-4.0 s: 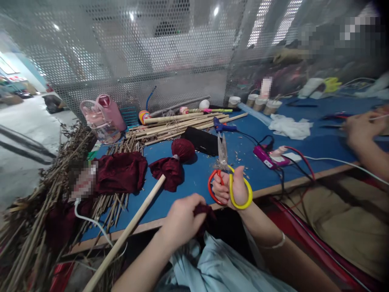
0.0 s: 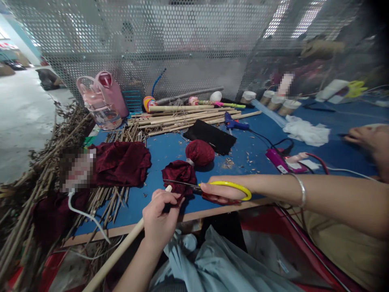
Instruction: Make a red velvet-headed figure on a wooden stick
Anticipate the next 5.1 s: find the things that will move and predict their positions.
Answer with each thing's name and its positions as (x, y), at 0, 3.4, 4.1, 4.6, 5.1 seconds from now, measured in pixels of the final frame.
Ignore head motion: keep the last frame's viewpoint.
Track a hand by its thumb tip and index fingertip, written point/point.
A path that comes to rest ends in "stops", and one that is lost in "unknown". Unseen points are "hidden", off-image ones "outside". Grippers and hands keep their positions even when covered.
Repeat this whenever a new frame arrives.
scissors with red and yellow handles: (205, 190) (237, 172) stops
wooden stick with red velvet head: (177, 177) (172, 170) (179, 174) (174, 173) (172, 169)
left hand: (178, 201)/(177, 206) (165, 182)/(166, 184) (172, 189)/(167, 182) (164, 192)/(157, 196) (164, 188)/(161, 183)
right hand: (208, 180)/(220, 198) (233, 231)/(224, 220) (190, 180)/(191, 176) (198, 266)/(197, 265) unknown

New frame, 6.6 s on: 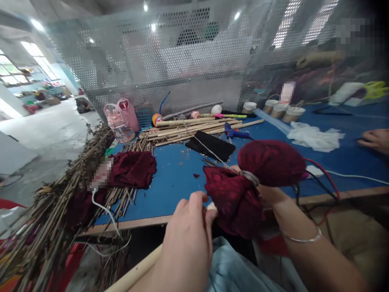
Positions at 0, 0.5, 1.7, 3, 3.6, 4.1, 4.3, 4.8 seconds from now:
scissors with red and yellow handles: (229, 175) (233, 175) hidden (207, 177) (207, 181) (204, 181) (203, 179) (198, 182)
wooden stick with red velvet head: (232, 200) (177, 172) (181, 177) (184, 180) stops
left hand: (206, 209)/(208, 202) (167, 187)/(163, 185) (191, 189)/(178, 174) (188, 200)/(193, 199) (186, 200)/(191, 196) (185, 203)/(192, 202) (184, 204)/(191, 204) (187, 206)/(193, 206)

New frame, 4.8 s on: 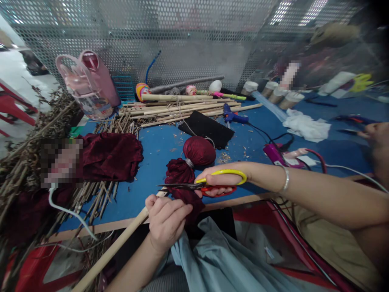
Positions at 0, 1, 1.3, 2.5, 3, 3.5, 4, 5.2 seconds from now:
scissors with red and yellow handles: (204, 183) (237, 181) (239, 178) (239, 190) (207, 182) (205, 184) (206, 189) (226, 174)
left hand: (185, 207)/(192, 207) (163, 195)/(160, 186) (163, 193)/(161, 188) (163, 179)/(162, 174) (168, 196)/(171, 194) (168, 198)/(171, 196) (170, 202)/(173, 201) (165, 193)/(164, 181)
right hand: (207, 176)/(204, 198) (272, 183)/(222, 183) (274, 179)/(227, 181) (267, 185)/(229, 203) (208, 169)/(206, 201) (203, 172)/(201, 198) (202, 174)/(198, 203) (241, 165)/(214, 180)

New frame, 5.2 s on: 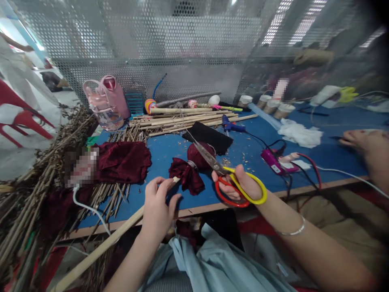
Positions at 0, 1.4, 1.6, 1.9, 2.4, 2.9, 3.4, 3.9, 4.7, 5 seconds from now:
scissors with red and yellow handles: (226, 174) (223, 185) (221, 177) (215, 176) (221, 182) (232, 184) (216, 185) (211, 180) (216, 191) (209, 190)
left hand: (174, 192)/(173, 182) (178, 186)/(182, 181) (181, 190)/(187, 186) (181, 193)/(188, 188) (185, 197)/(193, 194) (181, 194)/(185, 192) (189, 206)/(197, 203) (188, 204)/(194, 202) stops
right hand: (238, 165)/(217, 180) (225, 173)/(216, 198) (220, 165)/(219, 197) (213, 159)/(215, 193) (219, 168)/(223, 197) (234, 177)/(234, 200) (215, 171)/(225, 204) (210, 161)/(217, 196) (222, 180)/(212, 205) (212, 177)/(207, 204)

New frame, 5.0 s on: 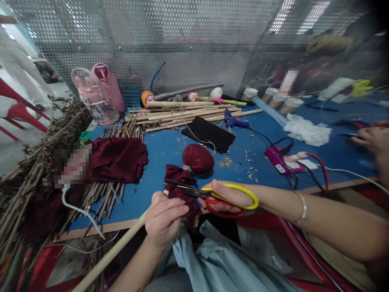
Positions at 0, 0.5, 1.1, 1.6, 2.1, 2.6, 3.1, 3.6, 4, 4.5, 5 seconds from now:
scissors with red and yellow handles: (208, 194) (200, 194) (205, 195) (198, 194) (236, 188) (233, 186) (226, 184) (229, 176) (234, 192) (230, 198) (248, 196)
wooden stick with red velvet head: (179, 179) (178, 177) (176, 180) (177, 181) (181, 181) (183, 177) (172, 175) (173, 178) (176, 185) (157, 178) (180, 194)
red velvet scrap: hidden hidden (194, 224) (200, 218) (221, 235) hidden hidden hidden hidden hidden hidden
left hand: (184, 207)/(189, 209) (185, 210)/(191, 213) (187, 215)/(197, 219) (190, 219)/(199, 222) (195, 229)/(213, 223) (178, 191)/(172, 190) (175, 187)/(169, 198) (174, 193)/(172, 193) (171, 196)/(171, 196) (165, 192)/(134, 175) (166, 205)/(166, 185)
right hand: (212, 180)/(205, 207) (200, 182)/(195, 204) (221, 196)/(198, 203) (195, 195)/(188, 199) (250, 189)/(220, 187) (254, 193)/(216, 186) (235, 193)/(211, 185) (225, 179)/(215, 172) (246, 199)/(217, 195) (245, 199)/(221, 205) (272, 203)/(234, 199)

